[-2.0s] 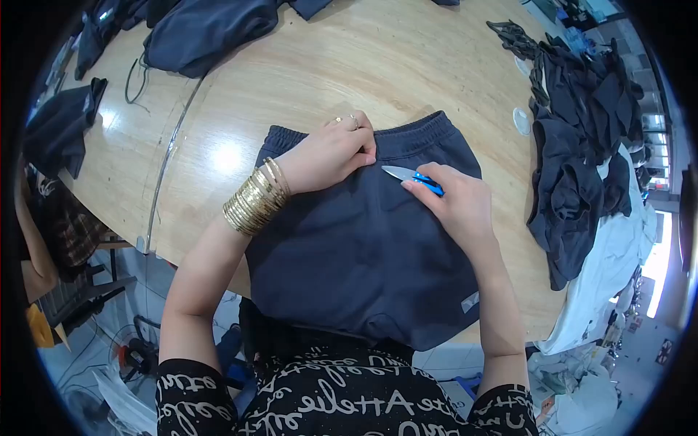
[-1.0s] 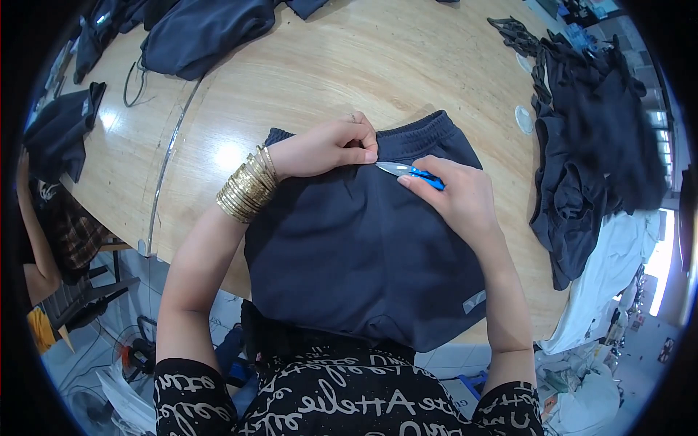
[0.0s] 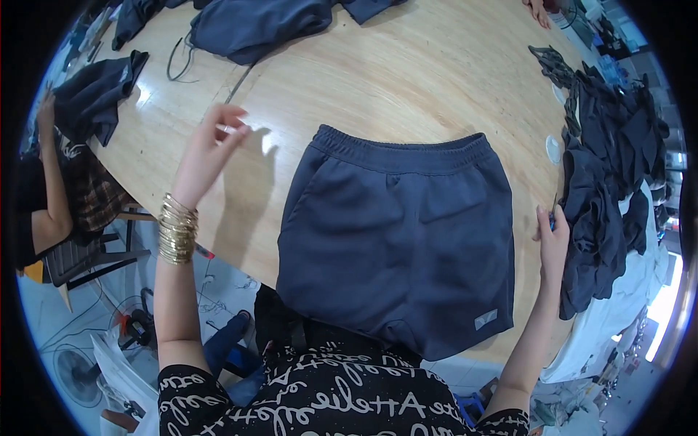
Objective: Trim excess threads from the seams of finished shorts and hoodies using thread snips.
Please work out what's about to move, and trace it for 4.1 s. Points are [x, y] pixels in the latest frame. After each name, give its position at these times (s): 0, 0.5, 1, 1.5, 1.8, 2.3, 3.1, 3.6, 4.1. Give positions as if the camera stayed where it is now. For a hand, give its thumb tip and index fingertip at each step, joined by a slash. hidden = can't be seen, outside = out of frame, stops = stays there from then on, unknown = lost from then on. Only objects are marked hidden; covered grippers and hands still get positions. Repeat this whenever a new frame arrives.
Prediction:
blue-handled thread snips: [552, 220] [465, 234] [430, 264] [427, 269] [426, 268] [456, 280] [426, 270] [434, 270] [429, 273]
navy shorts: [401, 238] [401, 255] [403, 265] [404, 269] stops
left hand: [244, 124]/[244, 113] [355, 208]/[358, 193] [364, 248]/[367, 195] [367, 251]/[369, 198] [367, 247]/[370, 199] [365, 241]/[368, 197] [372, 255]/[364, 189] [375, 261]/[366, 191] [376, 253]/[361, 189]
right hand: [536, 207]/[540, 216] [431, 226]/[447, 204] [410, 267]/[430, 234] [408, 273]/[429, 242] [405, 272]/[428, 239] [420, 281]/[443, 249] [401, 273]/[430, 258] [408, 274]/[437, 260] [402, 278]/[427, 266]

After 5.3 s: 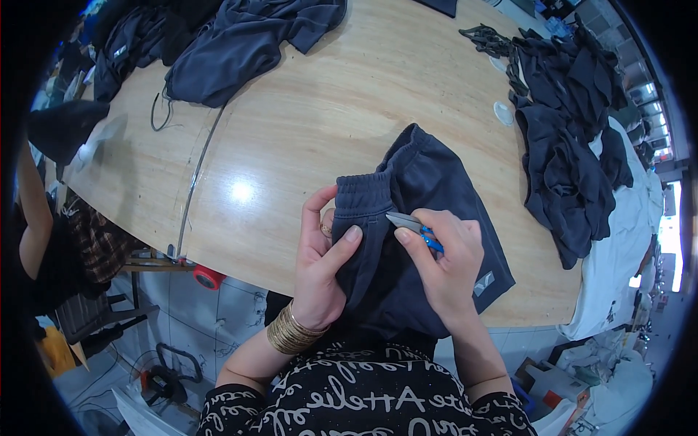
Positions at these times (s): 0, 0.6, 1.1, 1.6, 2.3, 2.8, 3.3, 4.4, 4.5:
blue-handled thread snips: [418, 229] [418, 232] [418, 231] [414, 243] [416, 242] [424, 240] [417, 243] [434, 234] [464, 219]
navy shorts: [401, 249] [404, 254] [404, 255] [406, 263] [401, 267] [403, 263] [402, 264] [403, 254] [405, 253]
left hand: [359, 230]/[335, 184] [356, 236]/[341, 187] [358, 237]/[344, 187] [360, 240]/[346, 188] [372, 253]/[344, 186] [372, 252]/[347, 184] [374, 254]/[351, 184] [371, 252]/[349, 187] [372, 252]/[357, 191]
right hand: [398, 230]/[415, 223] [399, 237]/[420, 221] [397, 242]/[417, 225] [390, 259]/[406, 240] [393, 254]/[411, 237] [402, 250]/[420, 233] [396, 254]/[415, 238] [411, 243]/[429, 226] [425, 224]/[446, 189]

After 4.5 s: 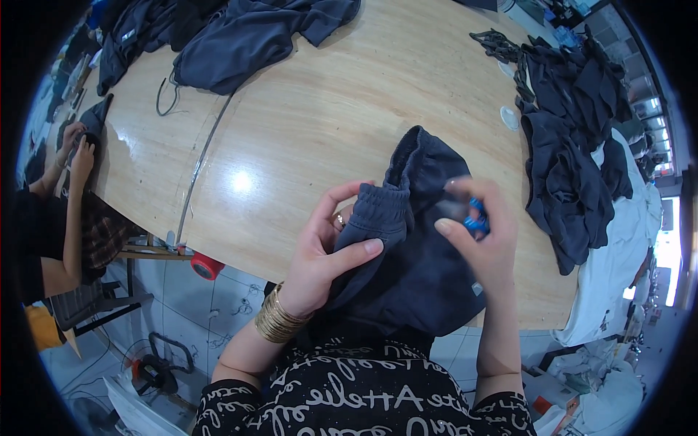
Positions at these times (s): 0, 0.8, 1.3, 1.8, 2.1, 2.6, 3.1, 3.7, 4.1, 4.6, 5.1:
blue-handled thread snips: [471, 218] [466, 225] [463, 228] [406, 235] [413, 211] [395, 171] [435, 179] [500, 189] [575, 134] [515, 187] [476, 218]
navy shorts: [412, 249] [384, 83] [364, 156] [364, 153] [362, 148] [355, 133] [362, 150] [368, 159] [417, 154] hidden hidden
navy shorts with drawstring: [232, 52] [232, 52] [232, 52] [232, 52] [232, 52] [232, 52] [232, 52] [232, 52] [232, 52] [232, 52] [227, 39]
left hand: [381, 246]/[368, 184] [214, 164]/[220, 151] [274, 206]/[276, 190] [352, 219]/[355, 211] [345, 208]/[330, 192] [344, 161]/[347, 171] [366, 198]/[369, 205] [245, 196]/[255, 185] [257, 180]/[262, 167] [227, 168]/[228, 158] [212, 40]/[213, 49]
right hand: [433, 220]/[455, 188] [521, 167]/[512, 147] [444, 223]/[448, 209] [406, 230]/[399, 213] [395, 206]/[394, 191] [369, 169]/[370, 152] [408, 166]/[412, 161] [478, 184]/[482, 182] [558, 108]/[554, 117] [545, 223]/[544, 225] [471, 213]/[478, 203]

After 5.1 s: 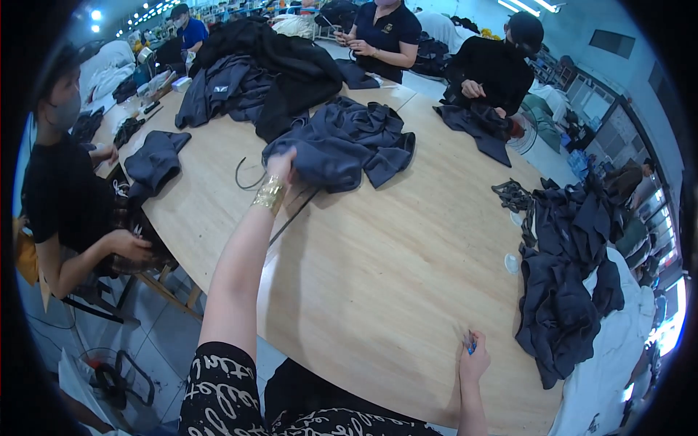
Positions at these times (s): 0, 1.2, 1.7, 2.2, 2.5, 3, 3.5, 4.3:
blue-handled thread snips: [471, 343] [454, 275] [447, 281] [493, 284] [599, 255] [585, 297] [586, 217] [603, 212]
navy shorts with drawstring: [318, 161] [404, 304] [396, 304] [410, 321] [476, 301] [477, 313] [474, 249] [460, 274]
left hand: [296, 146]/[294, 153] [421, 241]/[424, 228] [385, 210]/[385, 211] [337, 260]/[340, 238] [436, 270]/[457, 251] [396, 268]/[443, 250] [434, 160]/[439, 163] [414, 146]/[417, 146]
right hand: [468, 340]/[475, 332] [445, 272]/[461, 256] [444, 282]/[451, 271] [486, 286]/[488, 278] [575, 259]/[575, 238] [563, 301]/[563, 301] [572, 215]/[573, 208] [583, 217]/[577, 214]

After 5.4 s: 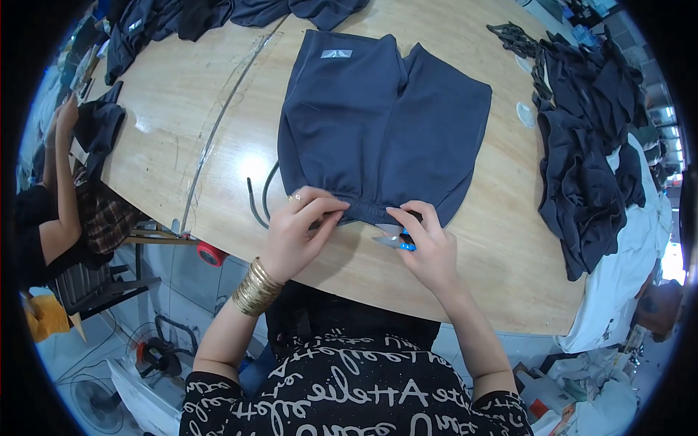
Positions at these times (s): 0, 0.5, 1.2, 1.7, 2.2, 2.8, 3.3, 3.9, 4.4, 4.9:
blue-handled thread snips: [400, 240] [411, 244] [425, 231] [427, 232] [429, 232] [415, 247] [357, 234] [387, 241] [391, 205] [384, 199]
navy shorts with drawstring: [382, 131] [383, 141] [385, 149] [387, 153] [387, 155] [382, 169] [383, 167] [391, 179] [391, 184] [381, 182]
left hand: [337, 217]/[343, 206] [367, 214]/[365, 230] [376, 213]/[384, 223] [380, 216]/[396, 235] [379, 215]/[399, 231] [361, 252]/[371, 277] [303, 138]/[300, 130] [228, 214]/[237, 200] [315, 186]/[323, 185] [332, 214]/[335, 204]
right hand: [401, 238]/[395, 213] [397, 238]/[401, 219] [411, 238]/[428, 217] [413, 236]/[428, 218] [418, 234]/[431, 220] [404, 234]/[404, 231] [365, 228]/[350, 205] [385, 236]/[373, 219] [364, 210]/[370, 183] [350, 196]/[359, 188]

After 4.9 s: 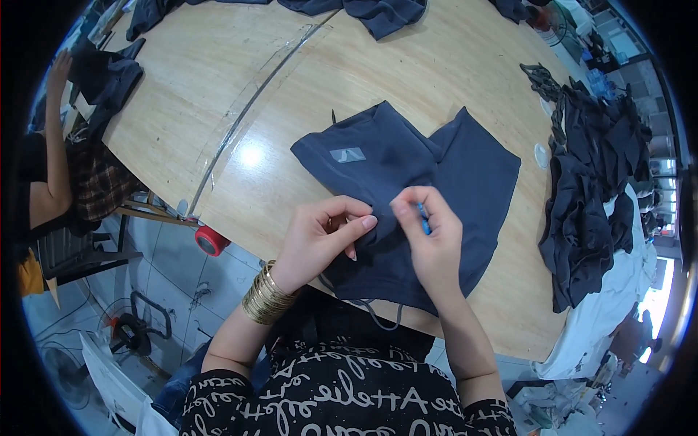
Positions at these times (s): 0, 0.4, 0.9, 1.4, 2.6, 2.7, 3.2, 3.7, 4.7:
blue-handled thread snips: [423, 219] [409, 231] [416, 239] [416, 239] [513, 249] [499, 248] [437, 245] [462, 265] [421, 234]
navy shorts with drawstring: [409, 198] [411, 195] [413, 200] [415, 199] [407, 216] [409, 215] [428, 211] [431, 209] [426, 212]
left hand: [370, 226]/[372, 215] [376, 224]/[377, 220] [375, 224]/[378, 223] [378, 227]/[382, 224] [296, 185]/[292, 183] [303, 184]/[294, 175] [391, 273]/[391, 266] [371, 235]/[383, 234] [323, 189]/[317, 180]
right hand: [390, 210]/[400, 204] [389, 226]/[400, 214] [399, 244]/[415, 233] [400, 242]/[416, 232] [500, 231]/[506, 221] [487, 233]/[492, 223] [411, 242]/[414, 247] [432, 250]/[436, 257] [402, 221]/[417, 211]

